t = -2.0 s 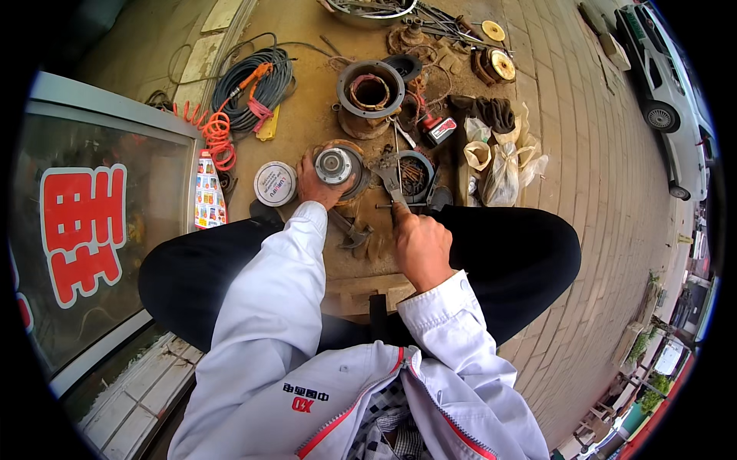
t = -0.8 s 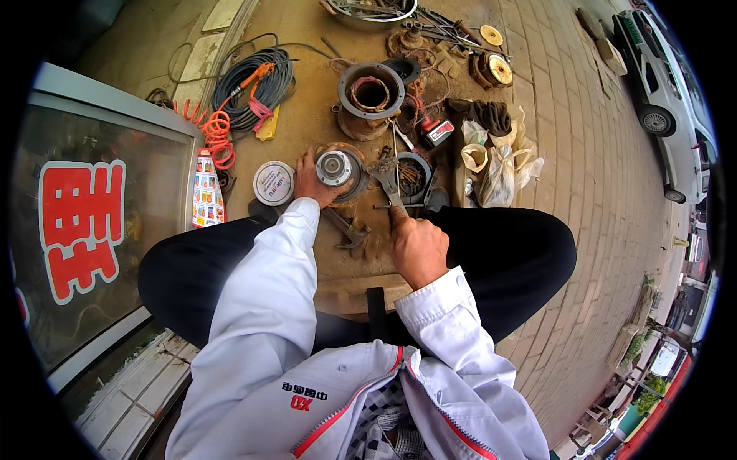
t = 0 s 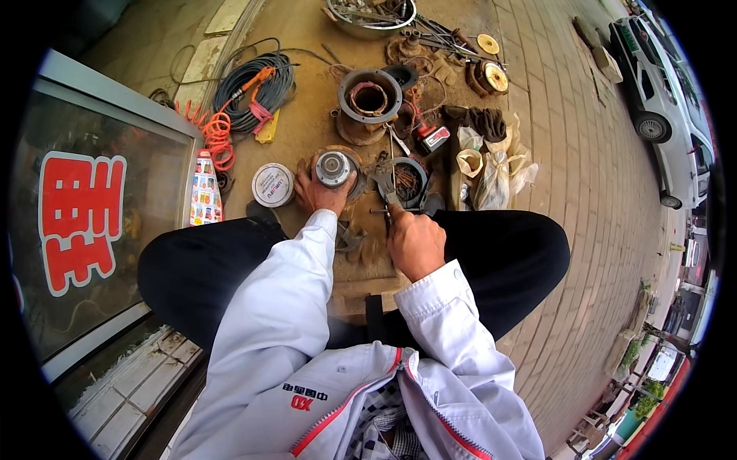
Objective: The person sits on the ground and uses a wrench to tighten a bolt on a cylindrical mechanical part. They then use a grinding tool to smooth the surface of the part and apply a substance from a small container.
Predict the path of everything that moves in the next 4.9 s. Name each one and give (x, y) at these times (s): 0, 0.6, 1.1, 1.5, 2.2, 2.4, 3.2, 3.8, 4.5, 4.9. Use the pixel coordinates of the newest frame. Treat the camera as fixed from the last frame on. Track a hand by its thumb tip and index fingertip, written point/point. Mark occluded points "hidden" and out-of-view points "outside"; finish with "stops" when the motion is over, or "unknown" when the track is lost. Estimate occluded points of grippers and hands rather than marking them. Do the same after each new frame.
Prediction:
large adjustable wrench: (390, 195) (393, 199) (395, 212) (392, 192) (396, 200) (397, 200) (392, 196) (394, 198) (389, 193) (396, 204)
left hand: (354, 177)/(308, 157) (352, 180)/(330, 150) (353, 181)/(325, 153) (351, 181)/(326, 149) (353, 184)/(322, 152) (351, 184)/(320, 155) (350, 185)/(329, 152) (347, 184)/(329, 150) (345, 185)/(330, 151) (349, 189)/(338, 153)
right hand: (399, 226)/(393, 211) (400, 236)/(397, 217) (404, 249)/(398, 228) (404, 225)/(397, 210) (410, 232)/(405, 221) (408, 233)/(402, 216) (403, 227)/(395, 214) (407, 225)/(400, 215) (397, 224)/(391, 211) (406, 233)/(400, 221)

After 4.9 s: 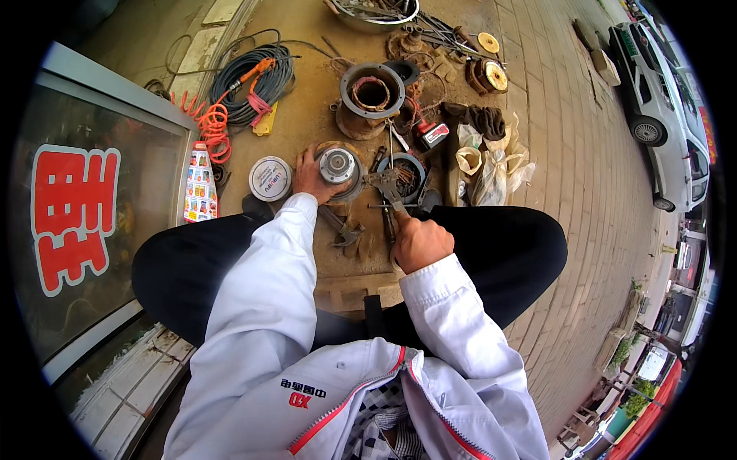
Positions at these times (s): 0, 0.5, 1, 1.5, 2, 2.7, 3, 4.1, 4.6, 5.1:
large adjustable wrench: (394, 199) (394, 204) (387, 192) (390, 200) (394, 200) (388, 189) (386, 188) (384, 189) (387, 185) (391, 201)
left hand: (345, 183)/(334, 147) (345, 186)/(338, 149) (339, 184)/(329, 147) (349, 177)/(317, 147) (346, 177)/(321, 143) (347, 177)/(320, 145) (345, 179)/(320, 146) (343, 180)/(321, 147) (343, 178)/(323, 141) (343, 181)/(327, 143)
right hand: (405, 228)/(399, 216) (406, 234)/(403, 226) (397, 218)/(391, 209) (400, 233)/(394, 217) (403, 232)/(397, 216) (398, 219)/(392, 204) (398, 223)/(393, 205) (396, 218)/(388, 207) (402, 216)/(394, 199) (403, 234)/(396, 216)

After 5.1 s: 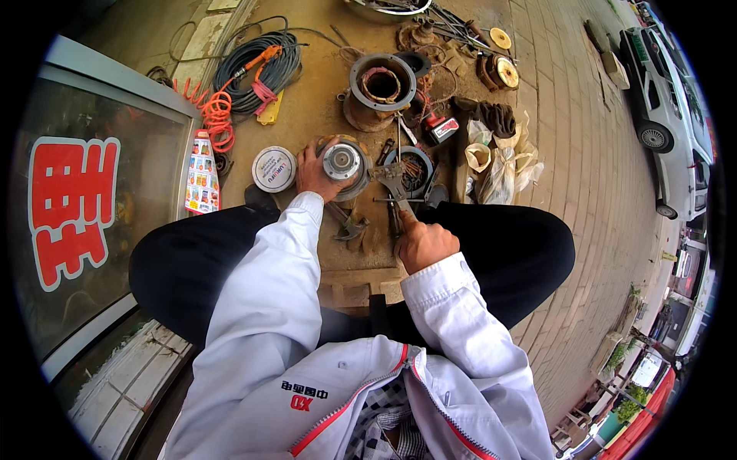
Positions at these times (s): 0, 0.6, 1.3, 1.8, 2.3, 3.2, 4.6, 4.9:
large adjustable wrench: (400, 198) (397, 187) (394, 196) (392, 186) (394, 186) (393, 183) (394, 187) (397, 201)
left hand: (350, 174)/(335, 135) (348, 176)/(334, 137) (351, 177)/(318, 140) (350, 178)/(318, 139) (349, 175)/(319, 134) (350, 179)/(321, 139) (348, 185)/(328, 142) (349, 185)/(328, 141)
right hand: (410, 232)/(403, 213) (408, 215)/(400, 205) (402, 227)/(398, 214) (402, 215)/(393, 199) (404, 217)/(399, 201) (403, 208)/(398, 196) (410, 232)/(402, 214) (404, 235)/(402, 213)

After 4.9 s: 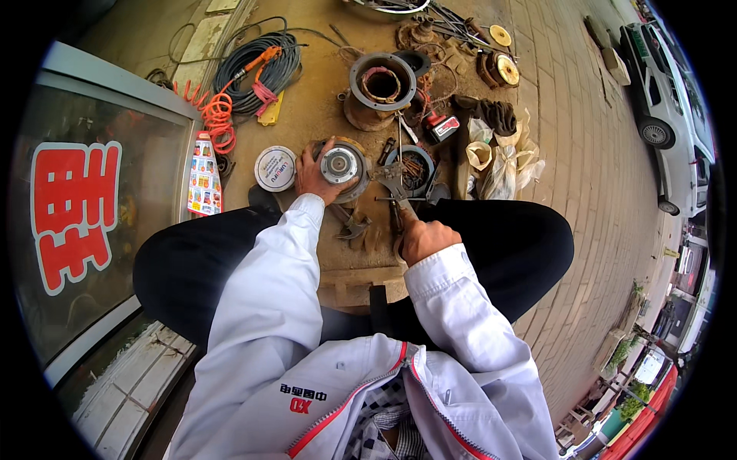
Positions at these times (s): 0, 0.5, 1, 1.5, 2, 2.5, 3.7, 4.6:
large adjustable wrench: (400, 197) (396, 180) (394, 177) (399, 187) (401, 190) (399, 183) (398, 190) (400, 198)
right hand: (407, 230)/(405, 209) (411, 216)/(404, 198) (408, 212)/(400, 194) (413, 221)/(411, 198) (414, 226)/(410, 208) (414, 224)/(408, 207) (411, 232)/(404, 210) (414, 231)/(410, 213)

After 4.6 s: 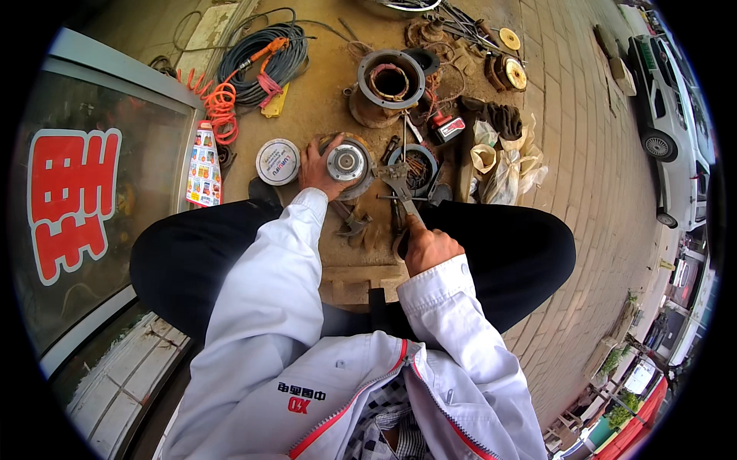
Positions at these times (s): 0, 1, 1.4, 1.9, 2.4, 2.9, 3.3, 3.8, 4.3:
large adjustable wrench: (404, 197) (403, 186) (406, 191) (410, 192) (406, 184) (404, 178) (409, 192) stops
right hand: (417, 231)/(414, 213) (416, 222)/(410, 205) (421, 227)/(414, 210) (423, 229)/(417, 211) (420, 222)/(413, 202) (419, 216)/(413, 201) (423, 222)/(416, 204) (426, 222)/(419, 206) (420, 234)/(414, 215)

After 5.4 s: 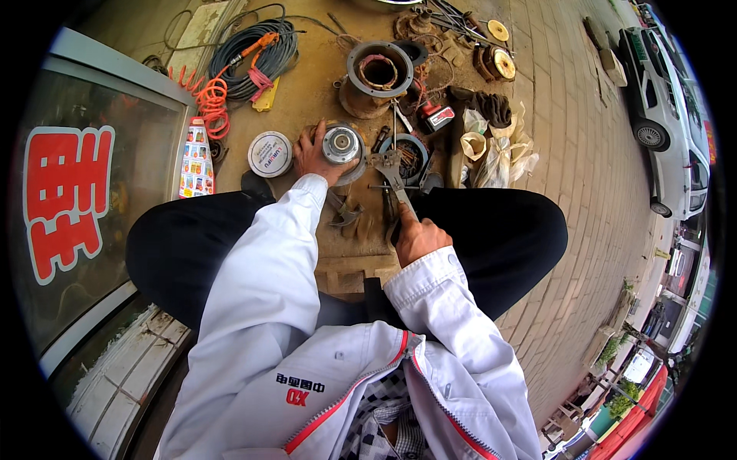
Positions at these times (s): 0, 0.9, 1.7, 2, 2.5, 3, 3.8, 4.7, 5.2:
large adjustable wrench: (398, 189) (392, 168) (394, 166) (398, 179) (395, 173) (398, 179) (397, 170) (396, 174) (395, 181)
right hand: (410, 226)/(405, 206) (402, 211)/(400, 189) (406, 208)/(403, 187) (411, 213)/(409, 196) (406, 211)/(403, 190) (414, 215)/(409, 200) (410, 210)/(404, 190) (410, 217)/(404, 191) (404, 224)/(402, 199)

